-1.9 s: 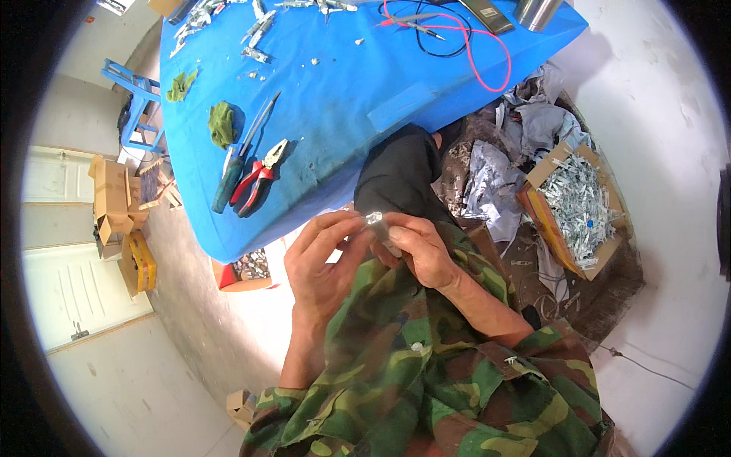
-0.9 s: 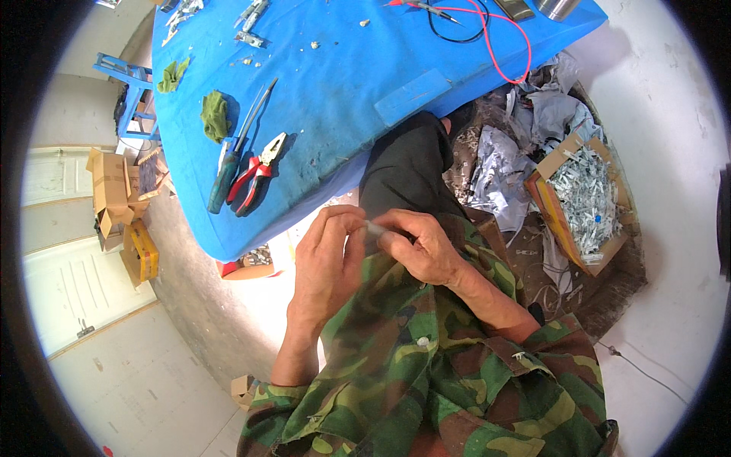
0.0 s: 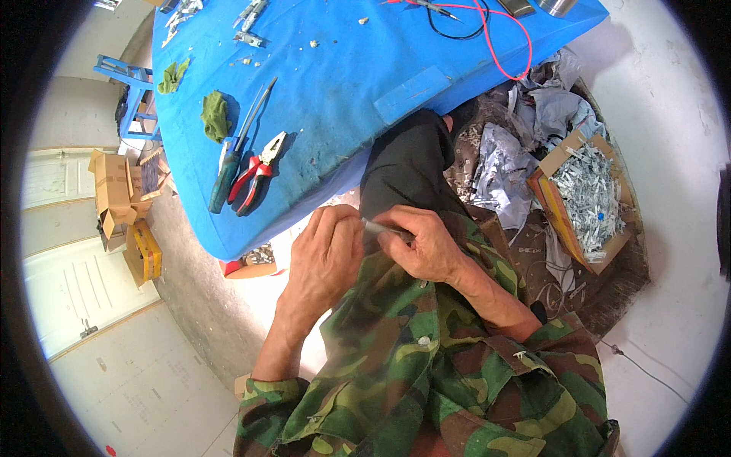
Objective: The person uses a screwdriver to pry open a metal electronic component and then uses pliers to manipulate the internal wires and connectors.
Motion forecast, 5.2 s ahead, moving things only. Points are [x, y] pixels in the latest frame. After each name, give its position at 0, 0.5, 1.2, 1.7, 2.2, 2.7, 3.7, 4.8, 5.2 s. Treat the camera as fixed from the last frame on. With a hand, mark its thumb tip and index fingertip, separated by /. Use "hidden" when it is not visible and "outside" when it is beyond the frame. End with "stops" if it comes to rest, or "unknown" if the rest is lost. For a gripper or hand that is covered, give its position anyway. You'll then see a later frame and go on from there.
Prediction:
gray cylindrical component with two metal prongs: [375, 228] [382, 218] [378, 230] [376, 231] [373, 232] [387, 221] [376, 233] [388, 224] [392, 225]
left hand: [355, 234]/[356, 224] [342, 229]/[340, 222] [357, 239]/[360, 229] [355, 243]/[353, 240] [350, 238]/[346, 237] [329, 236]/[326, 238] [354, 240]/[356, 230] [302, 232]/[301, 236] [355, 244]/[352, 231]
right hand: [386, 237]/[378, 225] [391, 227]/[386, 217] [388, 237]/[381, 227] [384, 242]/[379, 225] [384, 244]/[381, 226] [399, 229]/[387, 230] [386, 242]/[378, 226] [400, 234]/[383, 224] [406, 223]/[377, 230]

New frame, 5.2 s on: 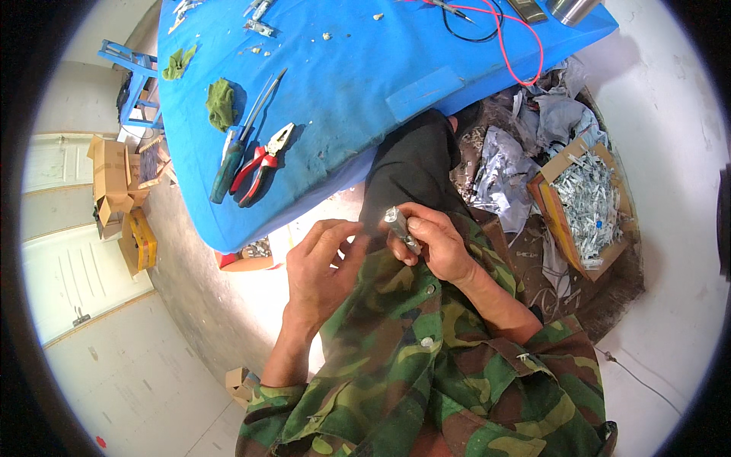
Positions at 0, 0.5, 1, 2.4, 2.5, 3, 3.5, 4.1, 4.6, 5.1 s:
gray cylindrical component with two metal prongs: [397, 223] [392, 229] [387, 235] [386, 222] [386, 222] [380, 231] [375, 236] [372, 241] [384, 234] [380, 239]
left hand: [360, 240]/[358, 226] [375, 239]/[377, 228] [369, 241]/[370, 231] [333, 230]/[332, 227] [350, 235]/[349, 230] [364, 235]/[367, 225] [359, 244]/[357, 239] [328, 240]/[324, 237] [317, 240]/[314, 241] [363, 243]/[367, 234]
right hand: [412, 221]/[382, 227] [406, 224]/[381, 228] [397, 232]/[379, 240] [397, 222]/[384, 231] [397, 222]/[384, 234] [384, 234]/[375, 233] [378, 240]/[374, 236] [380, 247]/[375, 237] [393, 233]/[374, 232] [391, 239]/[374, 238]

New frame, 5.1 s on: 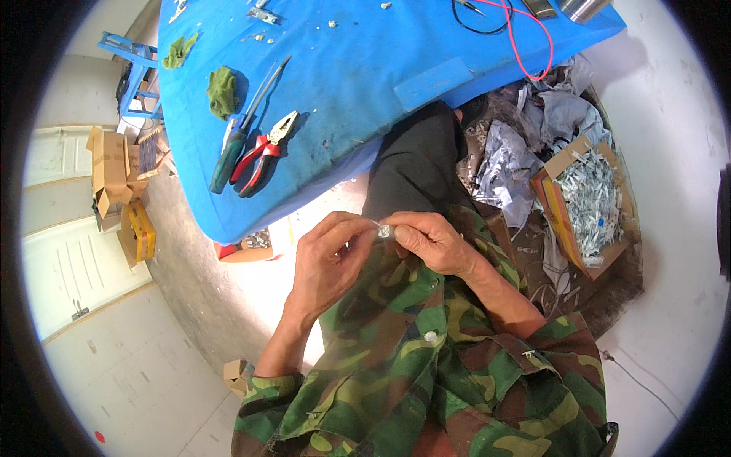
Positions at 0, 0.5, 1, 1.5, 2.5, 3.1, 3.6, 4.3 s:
gray cylindrical component with two metal prongs: [385, 232] [385, 235] [382, 235] [382, 235] [383, 232] [386, 226] [420, 209] [431, 268]
white and silver metal connector piece: hidden hidden hidden hidden hidden hidden [415, 240] [395, 282]
left hand: [368, 236]/[372, 227] [366, 238]/[369, 234] [357, 235]/[356, 231] [332, 239]/[331, 232] [308, 223]/[312, 228] [309, 244]/[304, 240] [397, 254]/[384, 229] [381, 286]/[380, 271]
right hand: [396, 232]/[378, 230] [393, 234]/[383, 240] [392, 232]/[387, 246] [393, 234]/[379, 239] [389, 236]/[380, 226] [394, 239]/[379, 223] [417, 220]/[417, 198] [429, 288]/[425, 262]

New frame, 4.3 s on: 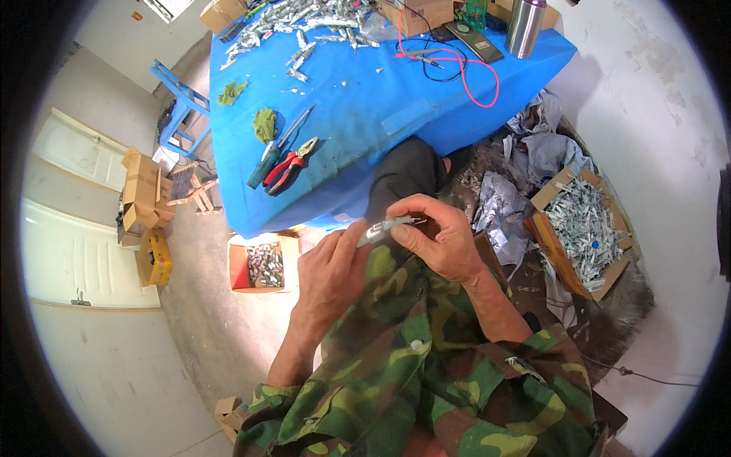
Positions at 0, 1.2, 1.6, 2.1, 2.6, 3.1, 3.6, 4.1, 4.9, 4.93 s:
gray cylindrical component with two metal prongs: [399, 223] [374, 247] [367, 252] [365, 244] [353, 224] [349, 219] [345, 218] [347, 214] stops
white and silver metal connector piece: [372, 233] [353, 254] [350, 256] [349, 251] [338, 232] [330, 227] [326, 228] [331, 225] stops
left hand: [364, 247]/[361, 224] [347, 260]/[343, 246] [350, 265]/[339, 256] [350, 258]/[334, 262] [337, 238]/[331, 247] [333, 236]/[334, 242] [338, 239]/[345, 230] [351, 233]/[350, 220] [354, 232]/[343, 203] [353, 231]/[344, 201]
right hand: [396, 234]/[392, 212] [378, 261]/[378, 235] [373, 262]/[379, 245] [369, 253]/[377, 237] [353, 234]/[365, 219] [344, 230]/[352, 212] [342, 226]/[344, 212] [344, 227]/[345, 209] [351, 236]/[347, 210] [352, 234]/[348, 209]

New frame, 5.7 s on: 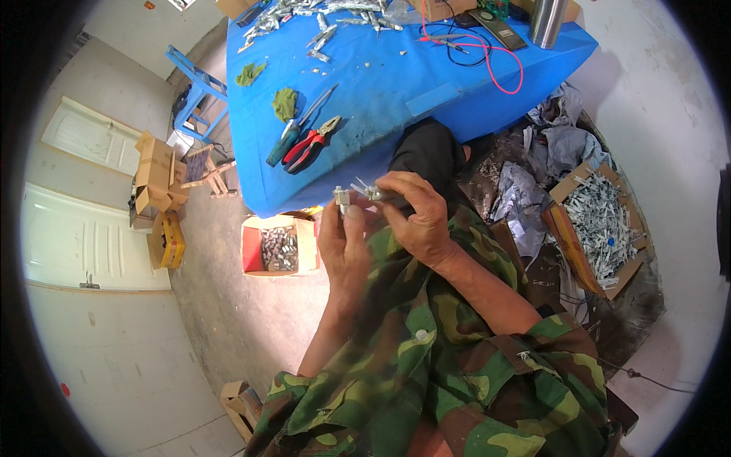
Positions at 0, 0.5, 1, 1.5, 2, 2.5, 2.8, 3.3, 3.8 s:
gray cylindrical component with two metal prongs: [380, 194] [375, 205] [383, 207] [384, 198] [384, 191] [387, 187] [387, 186] [388, 164] [425, 122]
white and silver metal connector piece: [343, 199] [335, 197] [347, 213] [351, 206] [346, 195] [350, 191] [350, 188] [338, 186] [343, 186]
left hand: [350, 208]/[356, 196] [346, 200]/[352, 199] [359, 211]/[356, 204] [364, 208]/[360, 198] [361, 197]/[358, 192] [365, 193]/[361, 187] [366, 190]/[363, 185] [351, 186]/[352, 183] [354, 184]/[357, 186]
right hand: [382, 204]/[383, 183] [379, 213]/[376, 194] [380, 216]/[382, 195] [384, 207]/[385, 186] [376, 203]/[381, 179] [382, 196]/[385, 175] [382, 194]/[387, 176] [393, 165]/[394, 162] [436, 119]/[433, 126]

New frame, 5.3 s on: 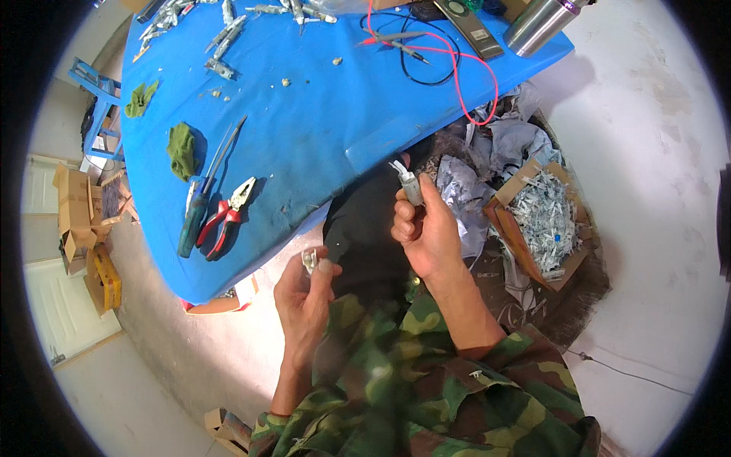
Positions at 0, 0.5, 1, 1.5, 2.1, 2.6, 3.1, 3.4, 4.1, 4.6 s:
gray cylindrical component with two metal prongs: [411, 189] [394, 212] [393, 219] [391, 222] [368, 229] [366, 232] [352, 231] [348, 233] [358, 231] [358, 231]
white and silver metal connector piece: [310, 260] [318, 259] [323, 255] [296, 235] [252, 131] [239, 142] stops
left hand: [323, 260]/[323, 250] [330, 263]/[322, 247] [335, 261]/[326, 245] [304, 240]/[293, 226] [255, 140]/[246, 125] [235, 188]/[225, 172] [270, 230]/[264, 217] [287, 236]/[280, 227] [306, 238]/[301, 231] [306, 239]/[301, 231]
right hand: [425, 175]/[401, 193] [412, 195]/[380, 217] [404, 202]/[380, 227] [398, 207]/[381, 231] [384, 212]/[359, 235] [379, 218]/[354, 235] [355, 240]/[347, 233] [349, 246]/[346, 231] [370, 229]/[345, 231] [373, 225]/[342, 234]

